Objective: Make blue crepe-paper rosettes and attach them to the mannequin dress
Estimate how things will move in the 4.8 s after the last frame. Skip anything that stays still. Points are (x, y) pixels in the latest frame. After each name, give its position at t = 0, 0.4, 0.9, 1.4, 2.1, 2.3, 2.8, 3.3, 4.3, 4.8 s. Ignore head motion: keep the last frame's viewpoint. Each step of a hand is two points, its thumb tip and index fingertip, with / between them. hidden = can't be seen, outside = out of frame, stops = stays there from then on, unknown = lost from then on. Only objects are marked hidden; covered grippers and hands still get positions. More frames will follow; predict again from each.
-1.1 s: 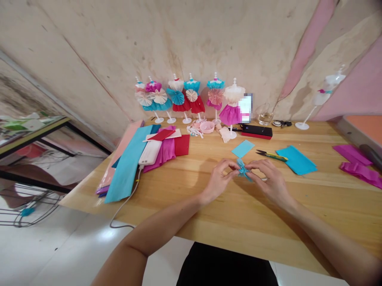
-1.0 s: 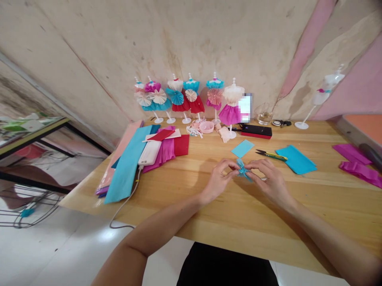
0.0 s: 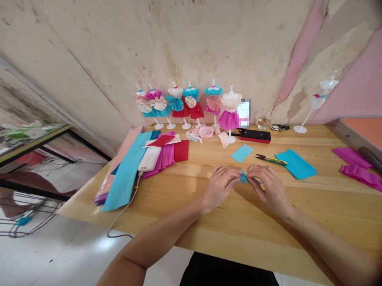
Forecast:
right hand: (250, 180)/(246, 178) (250, 181)/(249, 177) (250, 182)/(248, 177) (249, 182)/(246, 176) (249, 182)/(249, 176) (250, 182)/(248, 175) (249, 183)/(246, 178) (245, 190)/(241, 179) (248, 185)/(246, 180) (247, 185)/(245, 178)

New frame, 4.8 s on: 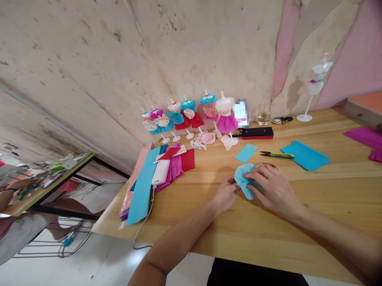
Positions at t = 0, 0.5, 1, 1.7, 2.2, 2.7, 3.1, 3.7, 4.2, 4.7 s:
blue crepe-paper rosette: (245, 178) (253, 182) (255, 181) (247, 183) (246, 181) (247, 184) (246, 186) (246, 184) (246, 182) (248, 187)
right hand: (251, 185)/(248, 178) (259, 175)/(260, 168) (263, 175)/(255, 157) (250, 182)/(247, 180) stops

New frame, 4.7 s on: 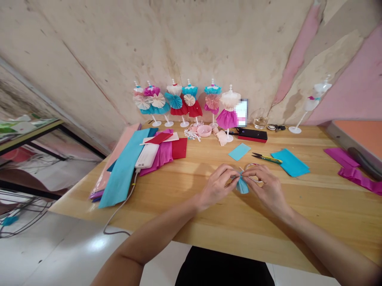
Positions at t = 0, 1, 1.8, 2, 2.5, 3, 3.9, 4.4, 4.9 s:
blue crepe-paper rosette: (242, 184) (240, 193) (237, 184) (238, 186) (239, 190) (239, 190) (238, 187) (234, 201) (229, 212)
thin roll of double-sided tape: (254, 173) (255, 173) (254, 174) (252, 176) (252, 179) (253, 177) (253, 179) (254, 190) hidden
left hand: (238, 180)/(239, 177) (239, 187)/(240, 186) (236, 177)/(237, 176) (237, 178)/(238, 177) (239, 182)/(240, 181) (238, 182)/(239, 181) (239, 179)/(240, 179) (239, 192)/(237, 192) (238, 208)/(236, 201)
right hand: (245, 178)/(243, 177) (244, 181)/(246, 181) (248, 174)/(249, 176) (244, 180)/(246, 180) (244, 181)/(245, 183) (246, 183)/(245, 184) (244, 180)/(244, 179) (244, 192)/(243, 191) (243, 203)/(239, 200)

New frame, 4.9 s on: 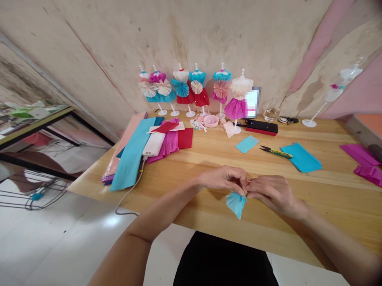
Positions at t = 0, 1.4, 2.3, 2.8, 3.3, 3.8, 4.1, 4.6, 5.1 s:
blue crepe-paper rosette: (236, 203) (232, 202) (232, 200) (244, 168) (241, 173) (243, 168) (240, 165) (241, 169) (240, 172)
thin roll of double-sided tape: hidden (255, 196) (254, 195) (263, 179) (257, 180) (256, 183) (252, 189) (250, 192) (251, 188)
left hand: (246, 200)/(243, 194) (240, 202)/(237, 173) (239, 199)/(237, 172) (242, 167)/(235, 158) (251, 180)/(245, 168) (246, 171)/(245, 167) (243, 170)/(246, 166) (244, 170)/(245, 166) (245, 172)/(248, 166)
right hand: (250, 196)/(247, 193) (245, 199)/(244, 199) (246, 198)/(243, 197) (253, 178)/(253, 177) (250, 173)/(252, 174) (250, 170)/(250, 171) (250, 170)/(249, 173) (251, 170)/(250, 176) (251, 168)/(249, 172)

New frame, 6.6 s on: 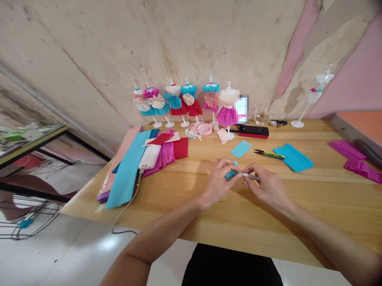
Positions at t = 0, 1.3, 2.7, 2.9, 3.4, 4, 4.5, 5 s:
blue crepe-paper rosette: (232, 172) (242, 162) (244, 163) (243, 163) (241, 164) (243, 165) (243, 166) (242, 168)
thin roll of double-sided tape: (252, 179) (243, 182) (245, 188) (243, 191) (246, 197) (251, 196) stops
right hand: (246, 178)/(246, 175) (248, 169)/(241, 164) (244, 172)/(249, 155) (243, 173)/(246, 157) (242, 173)/(244, 163) (242, 171)/(247, 158) stops

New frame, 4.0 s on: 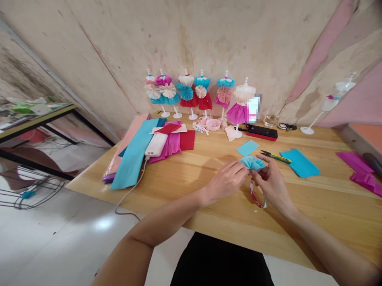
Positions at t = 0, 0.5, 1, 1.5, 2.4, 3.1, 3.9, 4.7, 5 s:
blue crepe-paper rosette: (252, 164) (252, 164) (251, 166) (251, 166) (251, 163) (251, 162) (246, 154) (252, 161) (250, 160)
thin roll of double-sided tape: (258, 195) (258, 194) (257, 195) (257, 195) (256, 193) (257, 191) (253, 188) stops
left hand: (246, 177)/(248, 177) (248, 173)/(248, 175) (245, 174)/(247, 175) (245, 172)/(247, 174) (244, 169)/(245, 171) (249, 169)/(248, 169) (244, 163)/(243, 166) (249, 168)/(245, 169) (248, 168)/(244, 168)
right hand: (251, 170)/(256, 158) (252, 170)/(257, 158) (251, 172)/(256, 159) (250, 171)/(256, 158) (252, 170)/(258, 158) (255, 168)/(258, 157) (263, 165)/(258, 159) (257, 172)/(254, 174) (261, 170)/(253, 168)

